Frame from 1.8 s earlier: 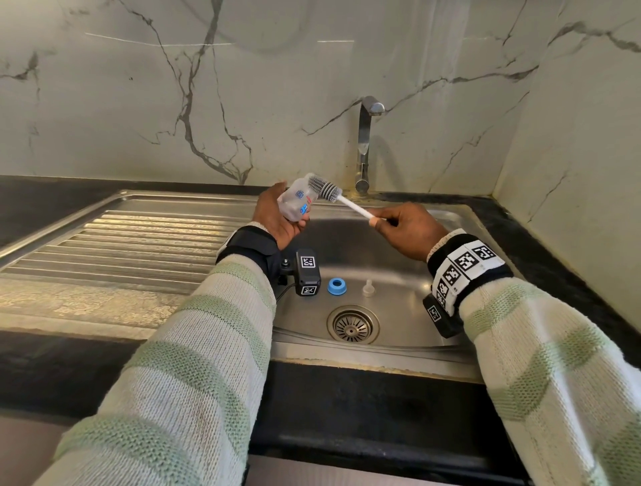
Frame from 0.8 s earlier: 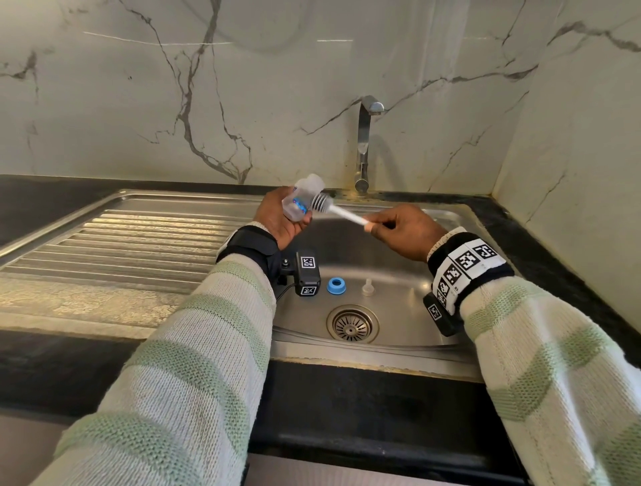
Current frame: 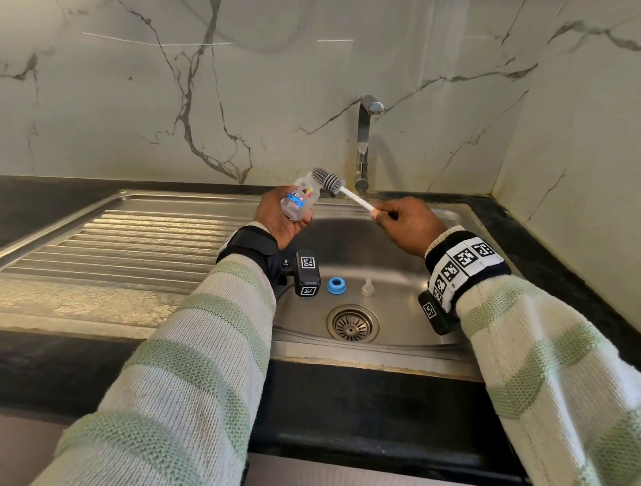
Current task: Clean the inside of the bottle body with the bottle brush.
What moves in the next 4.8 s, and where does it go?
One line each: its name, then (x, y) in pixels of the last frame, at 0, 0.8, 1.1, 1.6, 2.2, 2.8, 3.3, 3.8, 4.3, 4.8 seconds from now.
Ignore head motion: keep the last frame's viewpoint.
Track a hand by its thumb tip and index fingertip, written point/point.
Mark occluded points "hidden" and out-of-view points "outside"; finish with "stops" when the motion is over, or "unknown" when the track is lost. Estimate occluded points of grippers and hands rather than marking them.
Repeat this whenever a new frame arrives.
bottle brush with grey bristles: (364, 203) (354, 219) (359, 211) (362, 210) (356, 219) (359, 208) (352, 216) stops
left hand: (293, 189)/(306, 195) (296, 190)/(306, 196) (295, 189)/(301, 198) (293, 190)/(304, 198) (292, 189)/(305, 197) (295, 191)/(307, 198) (294, 192)/(309, 198) (288, 191)/(304, 198) (286, 185)/(305, 196) (286, 174)/(299, 191)

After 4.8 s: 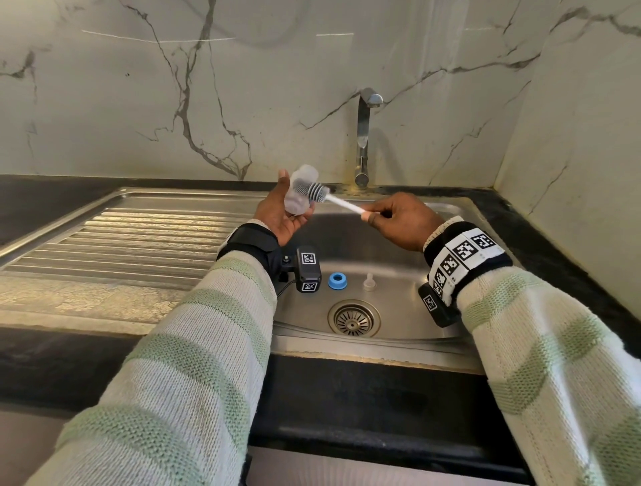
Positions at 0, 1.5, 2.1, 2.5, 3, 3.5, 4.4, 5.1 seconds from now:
clear printed baby bottle: (299, 190) (282, 189) (282, 187) (285, 188) (283, 188) (282, 188) (279, 187) (283, 190)
bottle brush with grey bristles: (353, 207) (349, 205) (346, 207) (347, 205) (346, 205) (346, 204) (338, 212) (342, 206)
left hand: (285, 169)/(298, 186) (280, 170)/(285, 175) stops
right hand: (369, 209)/(364, 207) (358, 212)/(352, 210) (358, 212)/(352, 210) (357, 213)/(351, 212) stops

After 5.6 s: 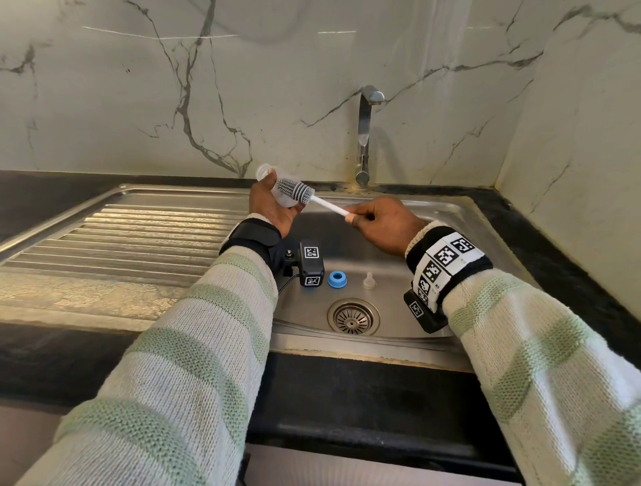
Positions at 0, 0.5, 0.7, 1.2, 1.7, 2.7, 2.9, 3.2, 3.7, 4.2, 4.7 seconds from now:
bottle brush with grey bristles: (337, 209) (341, 207) (339, 205) (346, 203) (338, 210) (338, 210) (339, 222) (352, 206) (345, 217) (351, 205) (346, 209)
right hand: (349, 213)/(342, 209) (353, 213)/(346, 210) (349, 211)/(342, 209) (353, 213)/(347, 210) (352, 214)/(346, 209) (350, 215)/(343, 211) (351, 223)/(345, 220) (360, 210)/(357, 210) (356, 220)/(351, 217) (360, 210)/(356, 209) (357, 213)/(352, 211)

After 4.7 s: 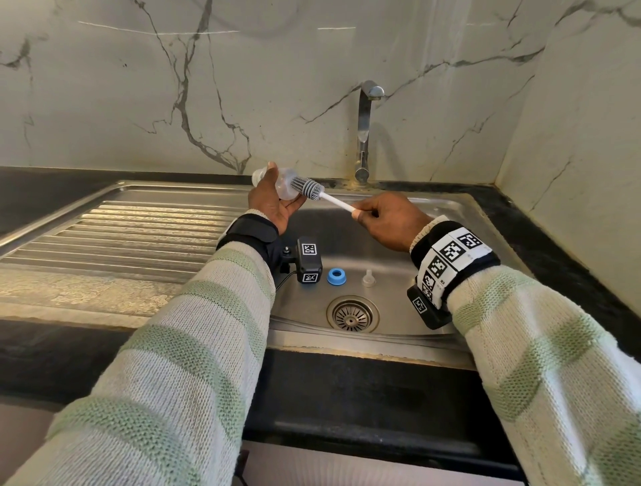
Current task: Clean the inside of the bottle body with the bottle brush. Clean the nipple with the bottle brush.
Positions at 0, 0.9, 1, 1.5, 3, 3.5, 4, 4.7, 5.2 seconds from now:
clear printed baby bottle: (280, 183) (290, 190) (289, 194) (304, 201) (395, 263) (397, 268) stops
bottle brush with grey bristles: (345, 205) (361, 211) (378, 196) (377, 200) (407, 206) (406, 209) (404, 210) (402, 209) (388, 208)
clear silicone bottle nipple: (369, 279) (369, 279) (369, 279) (369, 279) (369, 279) (369, 279) (369, 279) (368, 279) (330, 217)
left hand: (276, 166)/(280, 178) (290, 179)/(289, 184) (295, 182)/(292, 189) (314, 211)/(298, 194) (382, 265)/(400, 249) (385, 268)/(406, 257) (382, 267)/(397, 233) (367, 269)/(369, 269) (324, 213)/(327, 222)
right hand: (356, 210)/(350, 208) (375, 210)/(375, 212) (387, 200)/(388, 204) (386, 205)/(387, 208) (414, 212)/(416, 219) (413, 216)/(416, 219) (411, 216)/(415, 220) (409, 214)/(412, 219) (396, 214)/(399, 220)

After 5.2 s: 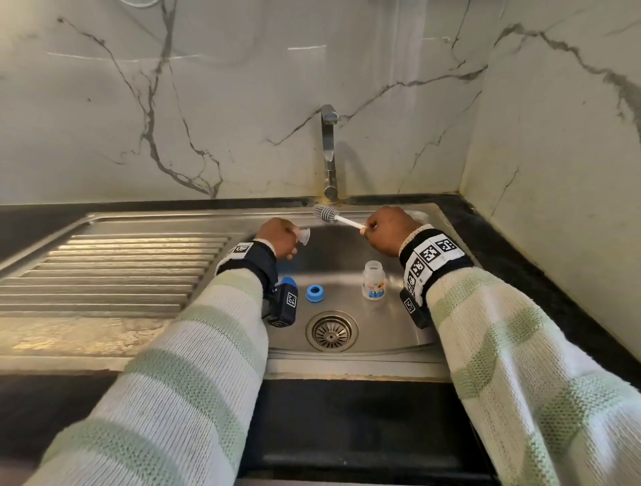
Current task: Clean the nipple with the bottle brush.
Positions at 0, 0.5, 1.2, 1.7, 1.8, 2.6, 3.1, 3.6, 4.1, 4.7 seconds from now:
bottle brush with grey bristles: (356, 224) (334, 227) (337, 224) (335, 215) (334, 223) (333, 218) (336, 220) (330, 219) (337, 233) (320, 217)
clear silicone bottle nipple: (301, 235) (268, 222) (274, 220) (278, 205) (281, 210) (276, 216) (280, 209) (277, 216) (284, 217) (274, 212)
left hand: (296, 232)/(299, 241) (268, 228)/(271, 217) (275, 223)/(277, 219) (276, 204)/(279, 201) (280, 206)/(284, 206) (274, 212)/(279, 214) (280, 204)/(284, 207) (276, 215)/(279, 211) (280, 216)/(281, 209) (266, 215)/(271, 210)
right hand: (363, 230)/(367, 235) (343, 232)/(345, 235) (348, 229)/(347, 222) (347, 220)/(345, 220) (350, 226)/(346, 235) (347, 223)/(351, 232) (349, 221)/(354, 229) (347, 222)/(349, 231) (348, 229)/(348, 240) (329, 223)/(326, 222)

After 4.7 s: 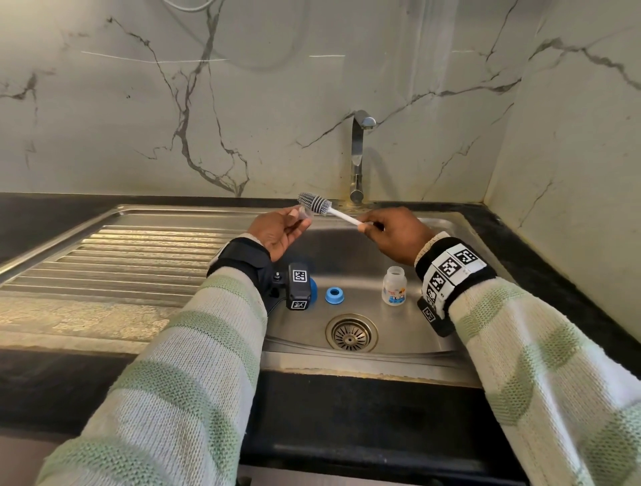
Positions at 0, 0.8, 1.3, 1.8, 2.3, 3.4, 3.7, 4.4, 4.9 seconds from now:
bottle brush with grey bristles: (352, 219) (346, 223) (349, 220) (344, 227) (347, 221) (352, 219) (347, 222) (371, 217) (361, 221)
right hand: (361, 225)/(356, 224) (356, 226)/(351, 224) (357, 225)/(352, 224) (355, 227)/(351, 229) (356, 226)/(350, 225) (359, 225)/(354, 225) (357, 225)/(352, 224) (377, 220)/(376, 222) (367, 223)/(366, 225)

